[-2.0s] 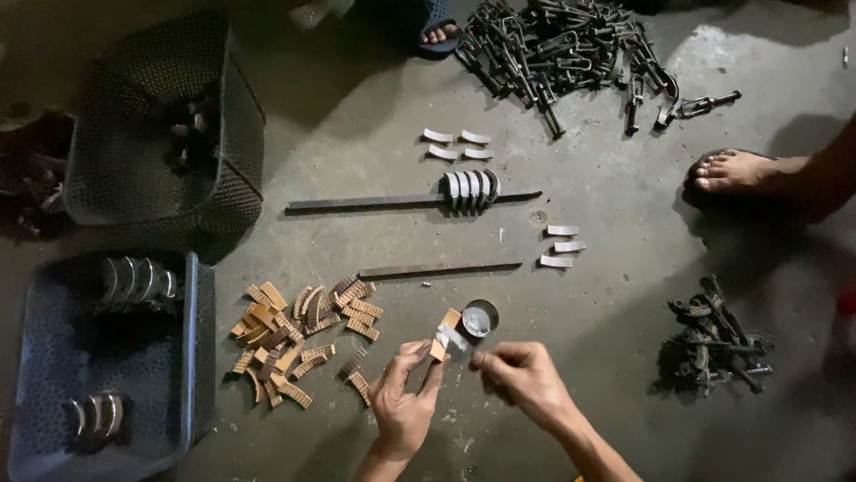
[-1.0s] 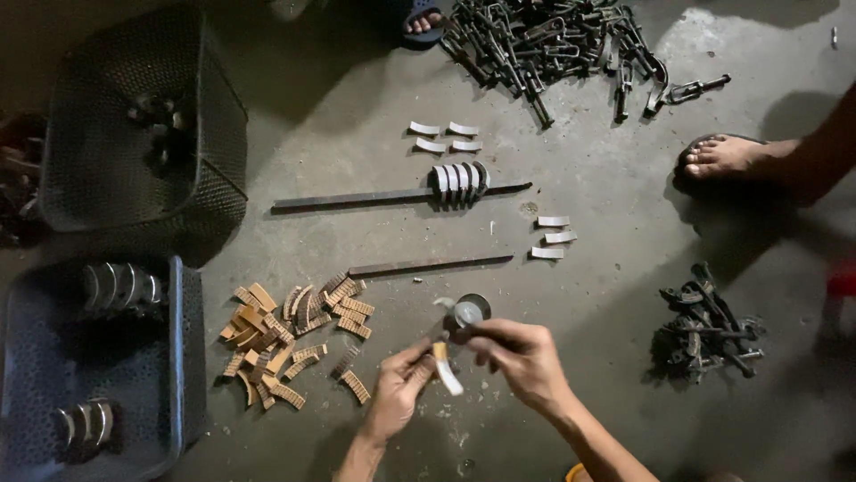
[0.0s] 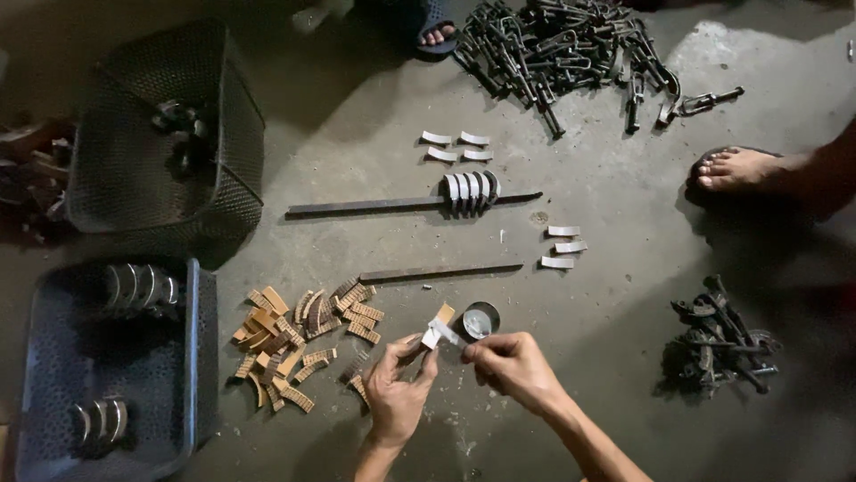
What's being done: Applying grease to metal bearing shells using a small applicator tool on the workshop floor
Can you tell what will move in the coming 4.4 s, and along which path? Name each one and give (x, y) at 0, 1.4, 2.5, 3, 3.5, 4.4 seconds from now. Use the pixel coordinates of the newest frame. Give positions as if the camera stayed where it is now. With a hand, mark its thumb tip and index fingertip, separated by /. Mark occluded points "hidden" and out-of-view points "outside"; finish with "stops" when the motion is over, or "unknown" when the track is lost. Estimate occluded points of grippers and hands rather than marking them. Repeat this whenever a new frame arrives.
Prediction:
flat metal applicator tool: (457, 341) (501, 381) (472, 378) (473, 383) (472, 379) (485, 371)
curved tan bearing shell: (437, 327) (565, 201) (561, 213) stops
left hand: (436, 356)/(425, 346) (549, 211)/(552, 206) (476, 385)/(491, 392) (476, 394)/(472, 415) (476, 386)/(486, 398) (481, 392)/(486, 389)
right hand: (472, 352)/(465, 362) (510, 392)/(508, 398) unknown

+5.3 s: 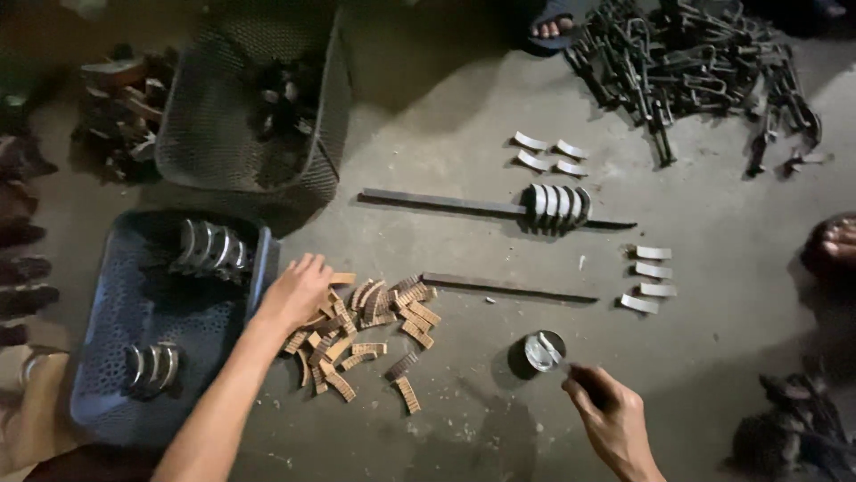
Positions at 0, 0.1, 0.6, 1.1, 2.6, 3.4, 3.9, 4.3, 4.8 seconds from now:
flat metal applicator tool: (563, 364) (564, 364) (559, 360) (570, 355) (570, 317) (550, 368) (606, 356) (554, 415) (591, 400)
curved tan bearing shell: hidden hidden (495, 334) (520, 343) (526, 347) (521, 344) (479, 265) (527, 131) (525, 125)
left hand: (317, 285)/(326, 277) (331, 298)/(334, 282) (497, 372)/(481, 354) (524, 383)/(510, 368) (523, 385)/(515, 363) (520, 377)/(507, 366) (476, 284)/(468, 266) (522, 128)/(519, 114) (514, 295)/(511, 253)
right hand: (569, 389)/(569, 376) (567, 389)/(567, 373) (574, 382)/(562, 398) (581, 373)/(571, 382) (575, 350)/(562, 349) (564, 387)/(555, 383) (615, 371)/(597, 378) (854, 261)/(831, 258) (591, 415)/(598, 393)

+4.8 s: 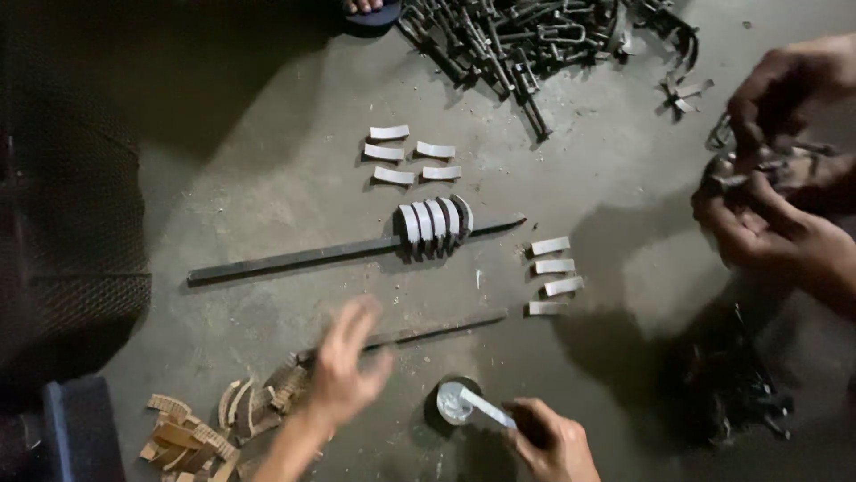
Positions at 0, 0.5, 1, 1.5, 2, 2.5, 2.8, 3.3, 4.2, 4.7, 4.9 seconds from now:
flat metal applicator tool: (506, 419) (465, 394) (456, 412) (462, 409) (465, 425) (462, 404) (442, 428) (412, 440) (388, 447) (410, 400) (417, 423)
curved tan bearing shell: hidden hidden hidden hidden hidden (310, 462) (354, 422) (363, 456) outside (390, 470) (371, 444)
left hand: (391, 346)/(375, 300) (447, 408)/(417, 353) (446, 413)/(410, 363) (192, 436)/(184, 416) (160, 447)/(160, 412) (320, 449)/(314, 426) (360, 438)/(343, 428) (373, 468)/(349, 473) (377, 464)/(389, 419) (391, 477)/(379, 459) (376, 462)/(356, 453)
right hand: (509, 435)/(512, 408) (480, 402)/(487, 400) (468, 415)/(460, 419) (477, 427)/(482, 418) (472, 440)/(477, 420) (473, 423)/(465, 420) (459, 441)/(450, 453) (426, 466)/(426, 466) (408, 478)/(397, 456) (418, 438)/(413, 432) (430, 451)/(421, 445)

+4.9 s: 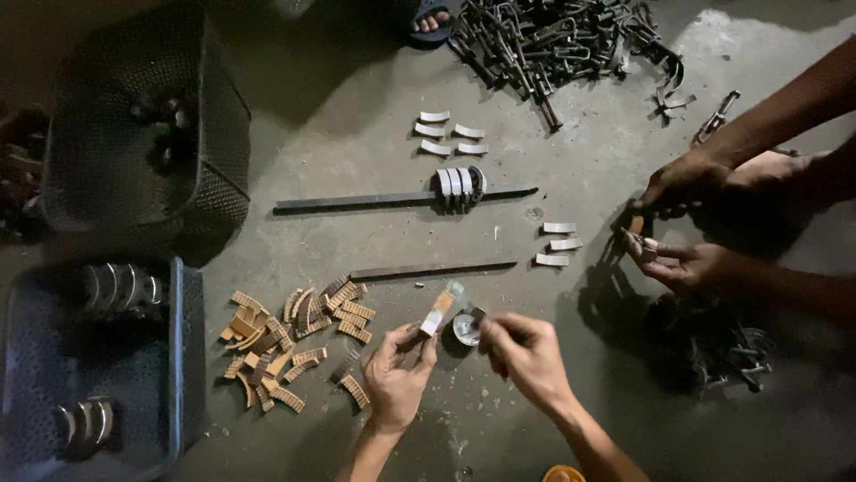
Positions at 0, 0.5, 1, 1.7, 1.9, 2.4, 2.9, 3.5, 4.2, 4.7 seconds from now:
flat metal applicator tool: (472, 309) (458, 336) (496, 302) (506, 378) (503, 353) (477, 344) (480, 349) (465, 347) (468, 332) (471, 313)
curved tan bearing shell: (439, 312) (437, 316) (433, 322) (557, 209) stops
curved tan bearing shell: hidden hidden hidden hidden hidden hidden (210, 320) (425, 330) (443, 333) (446, 370)
left hand: (434, 343)/(420, 330) (430, 344)/(417, 336) (426, 344)/(416, 330) (539, 209)/(540, 200) (486, 224)/(486, 211) (212, 333)/(220, 319) (232, 323)/(213, 325) (420, 358)/(404, 354) (440, 362)/(424, 360) (434, 363)/(438, 332)
right hand: (482, 329)/(473, 329) (477, 350)/(471, 345) (503, 321)/(499, 320) (499, 384)/(495, 370) (509, 368)/(508, 354) (482, 359)/(484, 349) (483, 364)/(488, 353) (480, 362)/(468, 371) (480, 351)/(476, 346) (484, 347)/(475, 329)

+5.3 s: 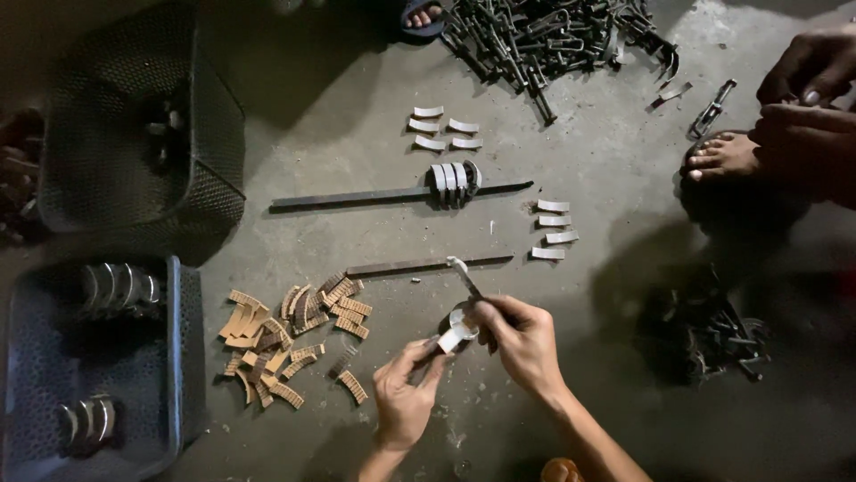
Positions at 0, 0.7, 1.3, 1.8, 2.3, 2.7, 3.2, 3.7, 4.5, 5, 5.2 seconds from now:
flat metal applicator tool: (469, 284) (475, 339) (496, 313) (502, 325) (507, 336) (489, 340) (485, 343) (488, 340) (480, 316) (491, 300) (510, 291)
curved tan bearing shell: (455, 336) (438, 320) (431, 315) (581, 182) (565, 193) stops
curved tan bearing shell: hidden hidden hidden hidden hidden hidden hidden (243, 311) (439, 318) (445, 326) (445, 333)
left hand: (445, 360)/(439, 342) (434, 353)/(420, 343) (425, 339)/(417, 322) (572, 185)/(573, 176) (371, 220)/(372, 210) (218, 347)/(216, 343) (235, 340)/(225, 327) (247, 333)/(235, 322) (438, 350)/(417, 351) (440, 355)/(423, 347) (426, 348)/(428, 326)
right hand: (479, 311)/(471, 309) (484, 350)/(478, 344) (505, 334)/(503, 321) (492, 379)/(491, 367) (517, 353)/(516, 338) (498, 354)/(501, 344) (492, 362)/(495, 350) (496, 358)/(498, 346) (491, 337)/(485, 332) (503, 325)/(498, 319) (519, 317)/(512, 312)

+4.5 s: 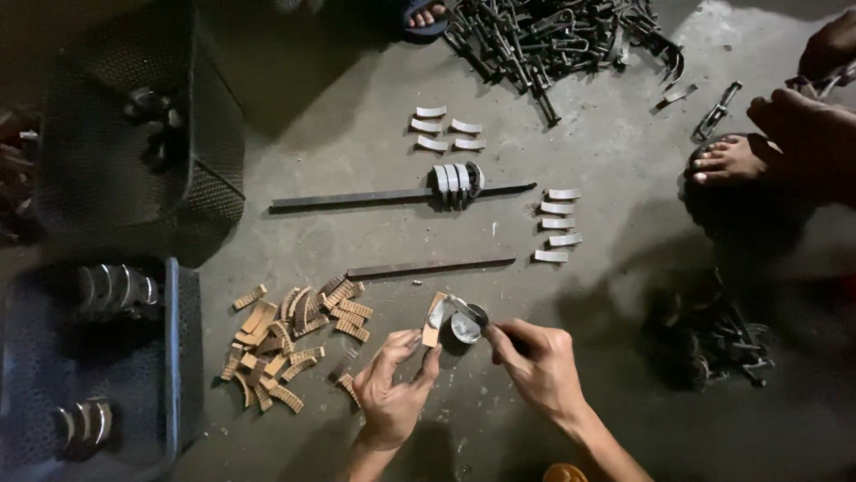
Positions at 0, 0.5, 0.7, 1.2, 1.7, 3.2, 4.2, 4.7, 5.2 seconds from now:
flat metal applicator tool: (475, 317) (486, 302) (504, 293) (456, 290) (448, 337) (510, 356) (494, 356) (473, 351) (453, 350)
curved tan bearing shell: (435, 320) (440, 328) (441, 335) (444, 337) (434, 317) (511, 147) (503, 147) stops
curved tan bearing shell: hidden hidden hidden hidden hidden hidden hidden (334, 343) (437, 332)
left hand: (434, 351)/(413, 352) (436, 356)/(419, 348) (422, 349)/(424, 327) (437, 364)/(419, 321) (433, 350)/(417, 343) (498, 148)/(494, 144) (261, 336)/(238, 345) (332, 350)/(332, 337) (431, 364)/(415, 356)
right hand: (486, 338)/(479, 333) (497, 326)/(493, 320) (513, 318)/(506, 313) (461, 319)/(455, 312) (463, 347)/(453, 355) (525, 372)/(517, 371) (502, 373)/(503, 363) (478, 366)/(477, 354) (468, 364)/(460, 371)

